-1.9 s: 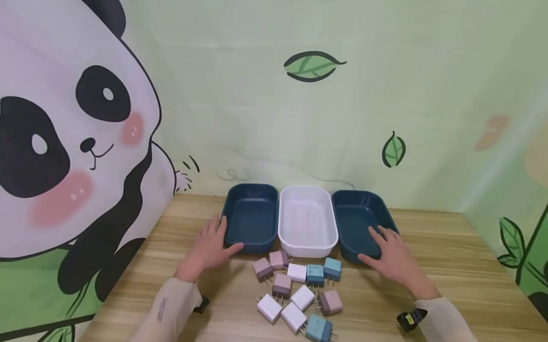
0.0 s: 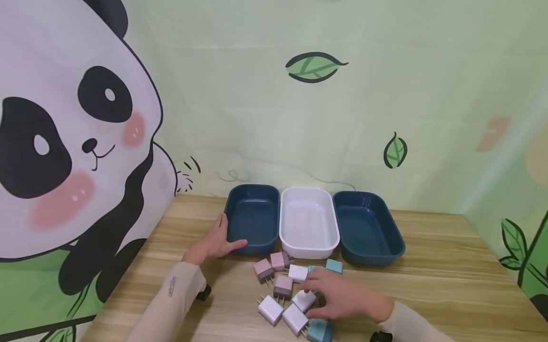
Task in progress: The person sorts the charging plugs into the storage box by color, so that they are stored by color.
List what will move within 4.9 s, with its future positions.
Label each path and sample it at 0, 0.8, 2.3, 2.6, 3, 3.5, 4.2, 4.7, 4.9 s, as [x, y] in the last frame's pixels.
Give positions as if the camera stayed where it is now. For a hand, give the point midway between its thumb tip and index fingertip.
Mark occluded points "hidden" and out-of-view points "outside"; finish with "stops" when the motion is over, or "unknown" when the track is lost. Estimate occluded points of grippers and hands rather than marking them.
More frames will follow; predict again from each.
white charging plug: [295, 318] [295, 319] [292, 306] [293, 292] [293, 276] [288, 256] [281, 238] [275, 231] [273, 229]
right hand: [296, 292] [287, 309] [287, 296] [289, 283] [288, 270] [281, 251] [275, 233] [269, 227] [268, 225]

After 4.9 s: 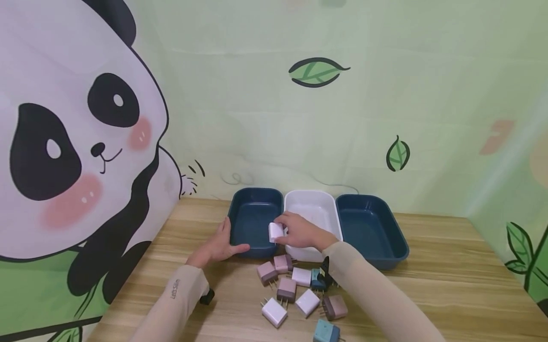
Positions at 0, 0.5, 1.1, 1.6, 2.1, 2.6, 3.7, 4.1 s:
white charging plug: [276, 232] [273, 228] [273, 226] [272, 225] [266, 222] stops
right hand: [271, 228] [270, 226] [267, 223] [267, 221] [278, 210] [290, 217] [302, 261] [299, 268]

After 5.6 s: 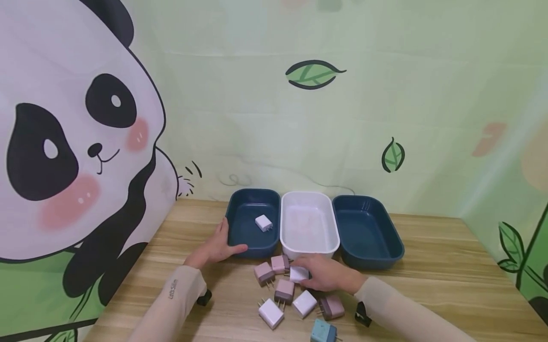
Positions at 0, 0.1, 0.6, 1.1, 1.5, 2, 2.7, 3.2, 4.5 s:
white charging plug: [299, 275] [299, 274] [297, 273] [296, 268] [293, 262] [290, 253] [287, 236] [284, 230] [271, 226]
right hand: [290, 267] [290, 267] [288, 267] [289, 260] [285, 255] [282, 247] [280, 231] [279, 226] [265, 221]

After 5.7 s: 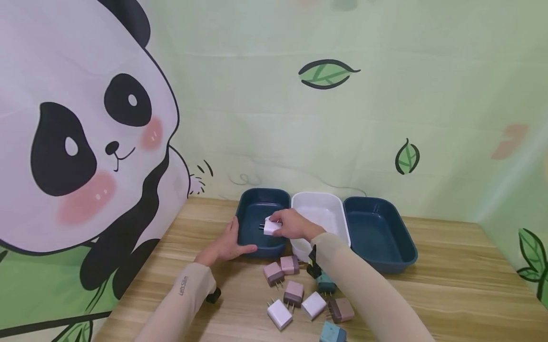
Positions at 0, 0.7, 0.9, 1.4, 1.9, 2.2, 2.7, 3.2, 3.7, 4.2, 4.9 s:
white charging plug: [272, 226] [260, 234] stops
white charging plug: [314, 305] [314, 305] [314, 305] [314, 305] [314, 305] [314, 305] [314, 305] [314, 305] [313, 305] [313, 304] [308, 293]
right hand: [267, 223] [263, 215] [267, 216] [284, 226] [300, 248] [307, 263] [309, 285] [308, 290] [308, 295] [307, 294] [302, 284]

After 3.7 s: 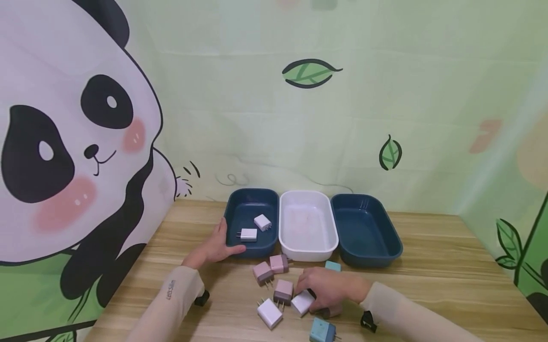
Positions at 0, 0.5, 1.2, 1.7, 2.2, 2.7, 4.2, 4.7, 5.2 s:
white charging plug: [302, 302] [302, 301] [297, 291] [294, 275] [288, 266] [281, 256] [267, 233] stops
right hand: [297, 292] [296, 292] [290, 282] [287, 269] [283, 260] [275, 250] [263, 229] [262, 228] [259, 230]

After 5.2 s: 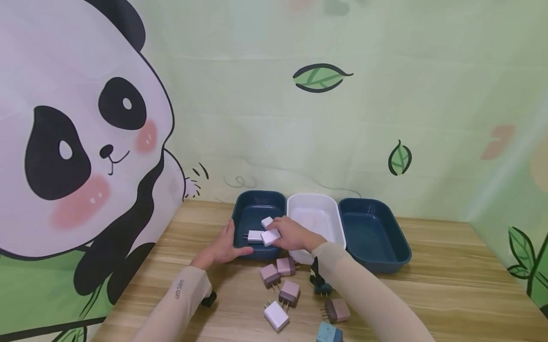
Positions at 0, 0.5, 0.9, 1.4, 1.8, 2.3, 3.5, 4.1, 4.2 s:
right hand: [266, 232] [268, 232] [280, 228] [291, 242] [291, 255] [284, 278] [272, 306] stops

